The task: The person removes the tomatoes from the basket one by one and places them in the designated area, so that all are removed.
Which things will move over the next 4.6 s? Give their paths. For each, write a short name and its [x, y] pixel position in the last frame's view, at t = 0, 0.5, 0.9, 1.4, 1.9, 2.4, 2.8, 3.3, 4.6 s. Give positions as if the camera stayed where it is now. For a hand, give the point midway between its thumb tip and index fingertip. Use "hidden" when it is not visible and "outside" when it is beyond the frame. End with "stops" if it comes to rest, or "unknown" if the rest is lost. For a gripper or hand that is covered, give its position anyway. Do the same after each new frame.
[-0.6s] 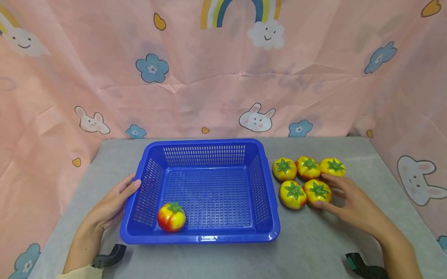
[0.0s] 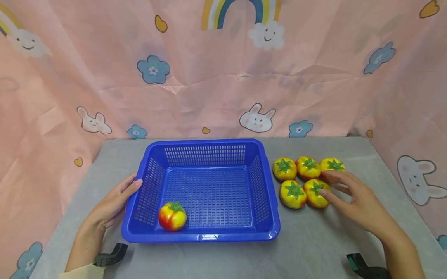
right hand: [325, 183] [318, 183] [311, 182] [294, 178] [278, 172] [264, 167] [243, 164] [215, 168] [174, 207]

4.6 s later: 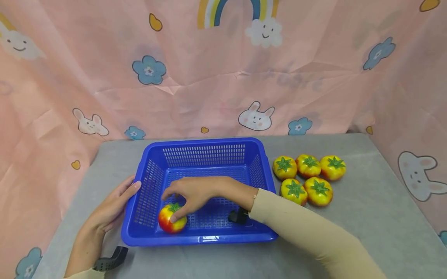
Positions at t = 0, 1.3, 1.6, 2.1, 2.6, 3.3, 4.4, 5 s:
red and yellow tomato with green top: [172, 219] [170, 209] [172, 206] [173, 205] [175, 194] [182, 171] [242, 172] [282, 175]
right hand: [173, 209] [173, 210] [175, 206] [175, 206] [175, 195] [183, 174] [244, 172] [283, 173]

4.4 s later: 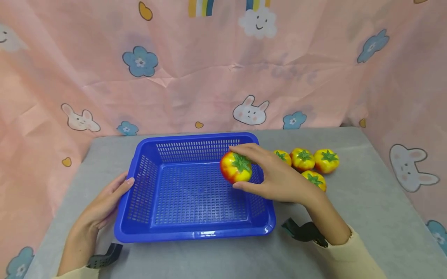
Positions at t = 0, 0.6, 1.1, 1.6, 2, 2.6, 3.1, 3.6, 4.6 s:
red and yellow tomato with green top: [236, 167] [277, 170] [292, 171] [299, 166] [307, 167] [326, 172] [337, 173] [339, 178] [338, 184]
right hand: [238, 167] [278, 168] [294, 168] [300, 165] [308, 164] [328, 169] [336, 170] [339, 175] [337, 180]

